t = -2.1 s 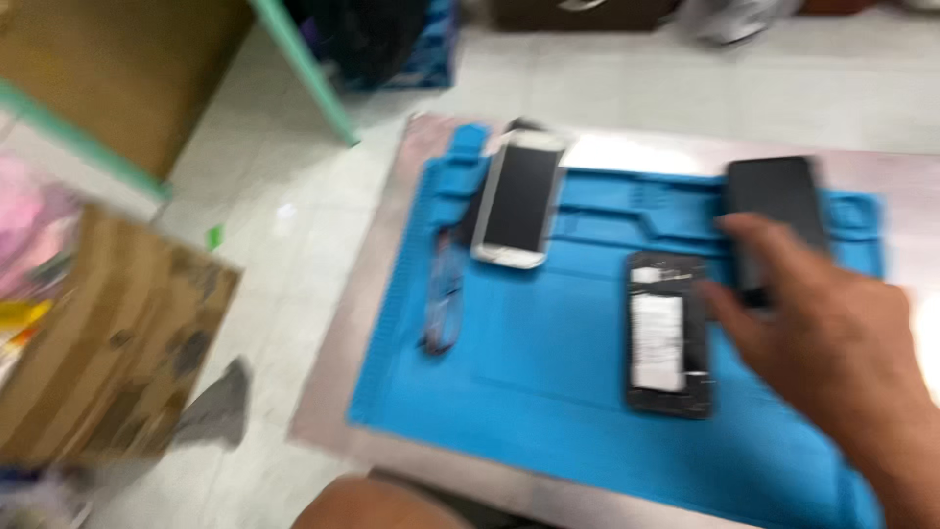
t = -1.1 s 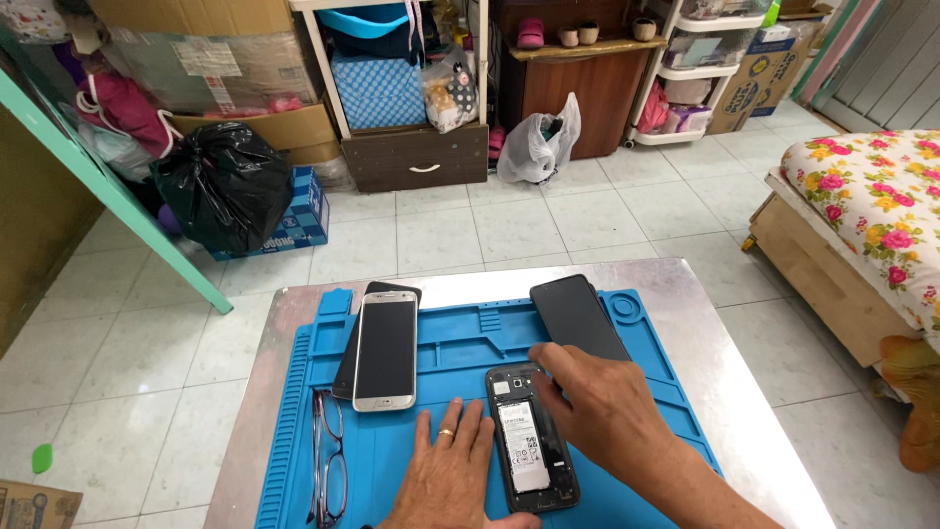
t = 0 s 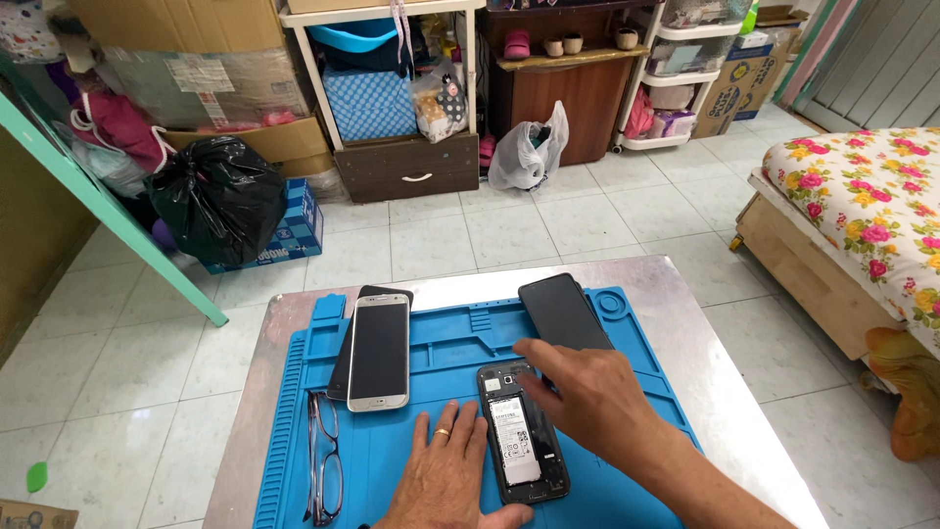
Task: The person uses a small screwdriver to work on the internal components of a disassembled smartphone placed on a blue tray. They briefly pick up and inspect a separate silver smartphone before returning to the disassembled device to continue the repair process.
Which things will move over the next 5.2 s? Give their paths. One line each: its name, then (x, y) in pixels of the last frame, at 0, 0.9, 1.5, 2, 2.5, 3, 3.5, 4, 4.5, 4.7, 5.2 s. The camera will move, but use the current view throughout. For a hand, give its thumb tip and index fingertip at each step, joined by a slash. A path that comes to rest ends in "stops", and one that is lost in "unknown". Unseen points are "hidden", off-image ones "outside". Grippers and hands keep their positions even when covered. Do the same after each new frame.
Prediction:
small black screwdriver: hidden hidden hidden hidden hidden (564, 380) (560, 375) (558, 375) (554, 375) (560, 373) (548, 363)
right hand: (521, 380)/(517, 349) (534, 386)/(506, 334) (536, 381)/(512, 338) (538, 389)/(510, 351) (538, 385)/(506, 348) (547, 374)/(526, 354) (529, 377)/(523, 344) (537, 381)/(525, 342) (555, 387)/(522, 339) (547, 386)/(532, 352) (538, 363)/(532, 339)

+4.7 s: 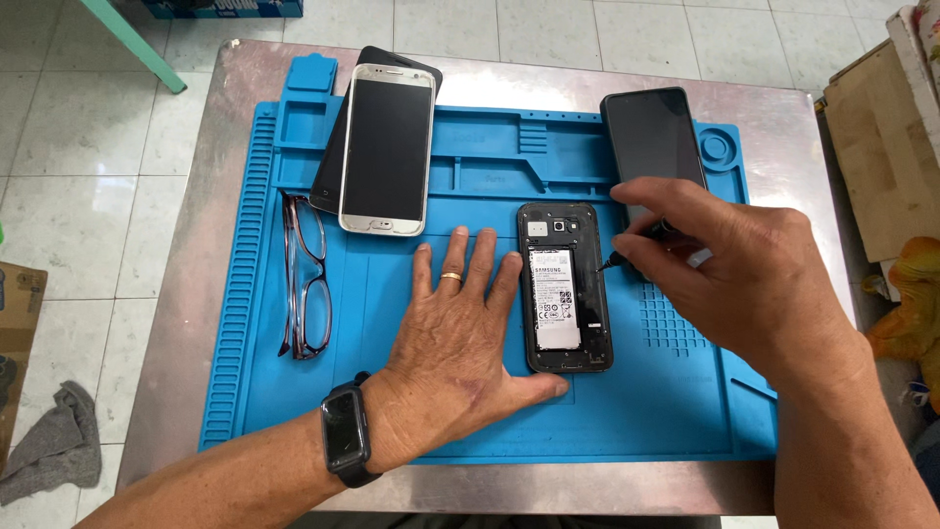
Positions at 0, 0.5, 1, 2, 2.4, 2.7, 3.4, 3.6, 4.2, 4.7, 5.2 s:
small black screwdriver: (655, 235) (643, 218) (643, 214) (642, 208) (631, 203) (642, 207) (637, 206) (641, 205) (631, 208) (627, 211) (623, 205)
right hand: (625, 249)/(623, 198) (623, 216)/(630, 179) (620, 216)/(621, 174) (610, 197)/(638, 163) (602, 189)/(609, 156) (620, 180)/(624, 150) (626, 211)/(603, 149) (625, 203)/(623, 138) (621, 220)/(610, 145) (624, 218)/(610, 150) (616, 209)/(602, 150)

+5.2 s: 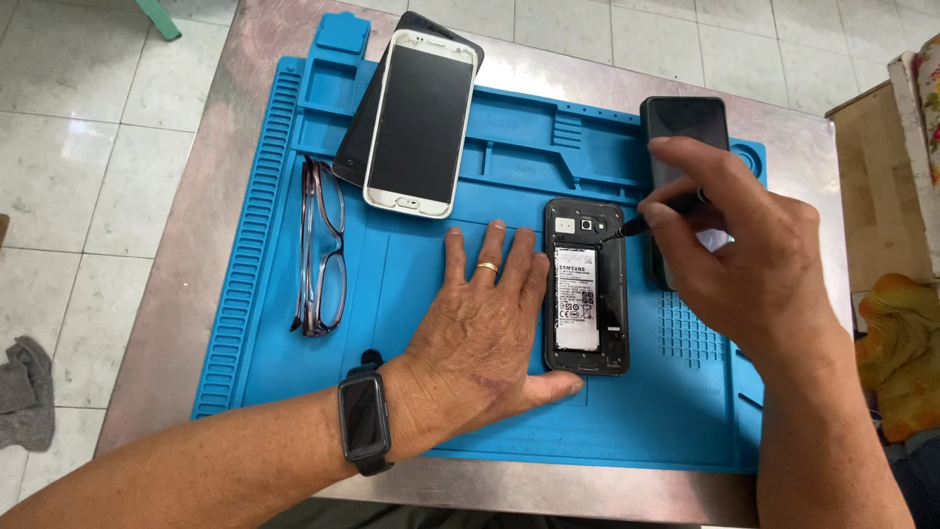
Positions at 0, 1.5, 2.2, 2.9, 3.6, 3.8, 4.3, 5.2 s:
small black screwdriver: (670, 209) (660, 208) (657, 207) (622, 214) (618, 198) (600, 199) (598, 201) (608, 196)
right hand: (660, 212)/(657, 149) (656, 218)/(637, 149) (641, 191)/(692, 130) (607, 206)/(611, 166) (603, 180)/(593, 143) (599, 206)/(566, 135) (581, 189)/(577, 123) (565, 191)/(593, 124)

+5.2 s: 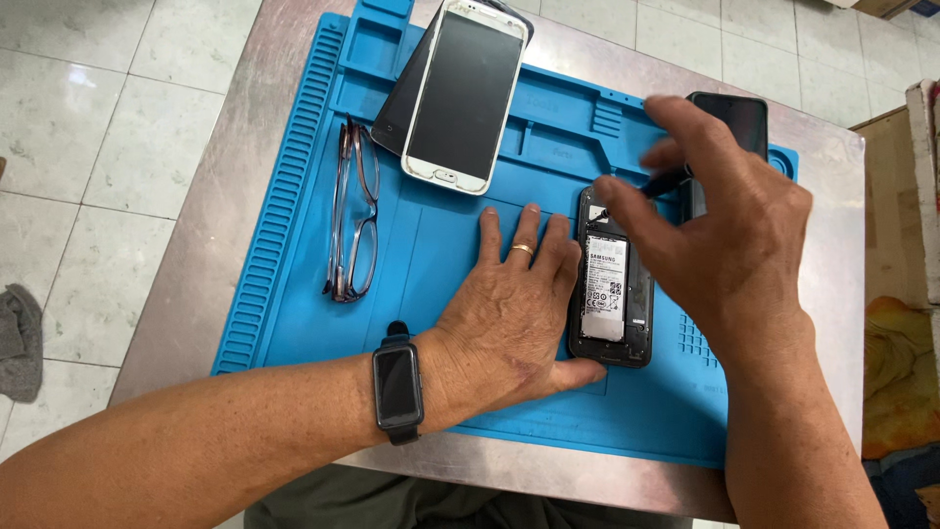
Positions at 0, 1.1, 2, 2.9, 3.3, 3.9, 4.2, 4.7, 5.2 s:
left hand: (606, 375)/(571, 241) (605, 376)/(570, 242) (598, 378)/(570, 243) (585, 377)/(568, 249) stops
right hand: (609, 178)/(651, 111) (633, 184)/(644, 115) (633, 195)/(652, 107) (618, 172)/(637, 157) (653, 184)/(636, 141) (641, 196)/(629, 147) (655, 194)/(631, 141) (651, 185)/(645, 145) (620, 195)/(640, 139)

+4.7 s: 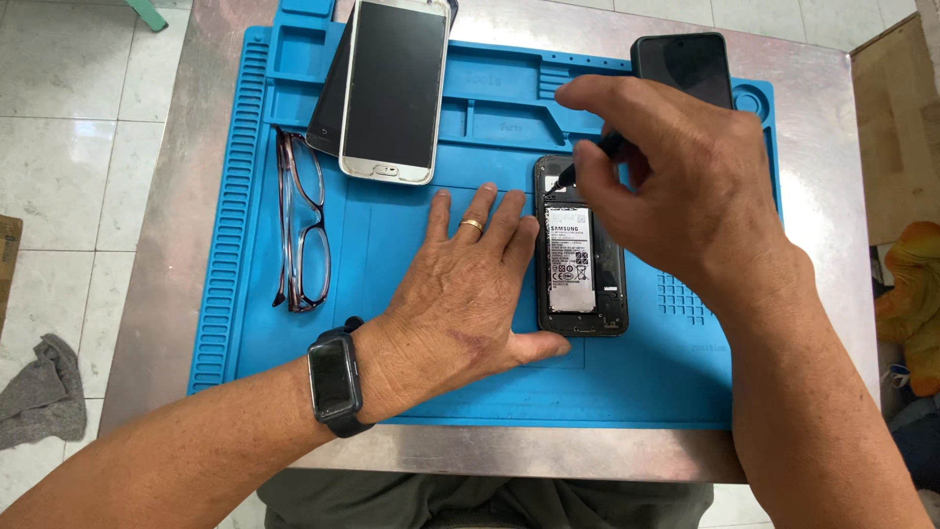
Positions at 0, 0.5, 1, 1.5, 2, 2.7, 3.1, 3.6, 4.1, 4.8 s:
small black screwdriver: (601, 150) (597, 154) (592, 154) (592, 154) (591, 152) (602, 152) (635, 215) (607, 247) (626, 247) (582, 304)
right hand: (584, 143)/(564, 102) (552, 159)/(555, 96) (573, 152)/(547, 91) (572, 151)/(552, 81) (570, 155)/(554, 76) (566, 144)/(562, 93) (621, 185)/(640, 147) (601, 215)/(608, 183) (625, 210)/(617, 190) (576, 270)/(556, 270)

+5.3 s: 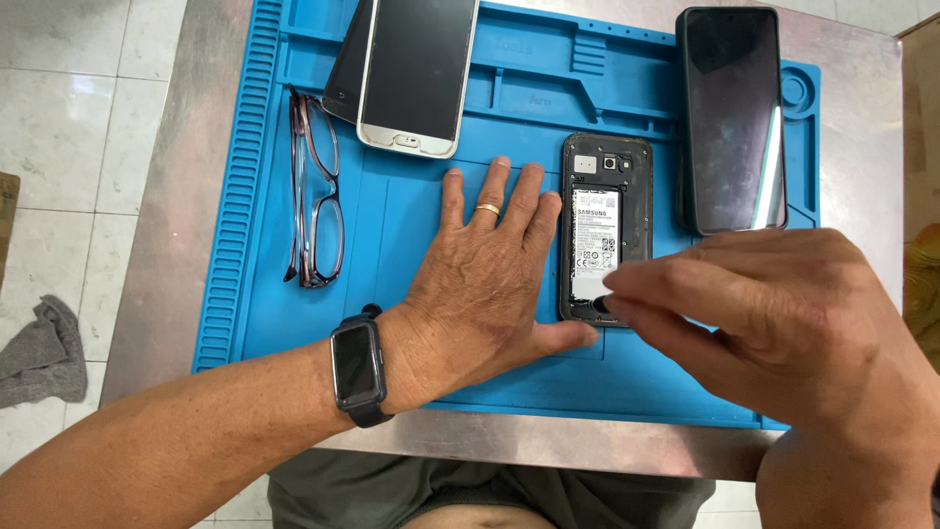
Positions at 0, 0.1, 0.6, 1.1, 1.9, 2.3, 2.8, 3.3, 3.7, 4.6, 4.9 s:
small black screwdriver: (624, 304) (630, 303) (611, 303) (613, 304) (613, 309) (619, 307) (628, 305) (654, 314) hidden hidden hidden
left hand: (599, 339)/(551, 191) (596, 340)/(553, 191) (597, 340)/(553, 195) (610, 331)/(553, 194) (588, 340)/(556, 200) (586, 340)/(558, 202) (586, 340)/(557, 200) (583, 341)/(556, 201) (586, 340)/(558, 202) (595, 358)/(561, 199) (599, 350)/(563, 199)
right hand: (616, 302)/(624, 288) (620, 300)/(627, 277) (623, 324)/(623, 306) (613, 307)/(626, 291) (606, 296)/(608, 265) (611, 310)/(582, 287) (623, 309)/(589, 257) (611, 314)/(663, 301) (597, 289)/(613, 266) (605, 310)/(589, 265) (624, 325)/(563, 285)

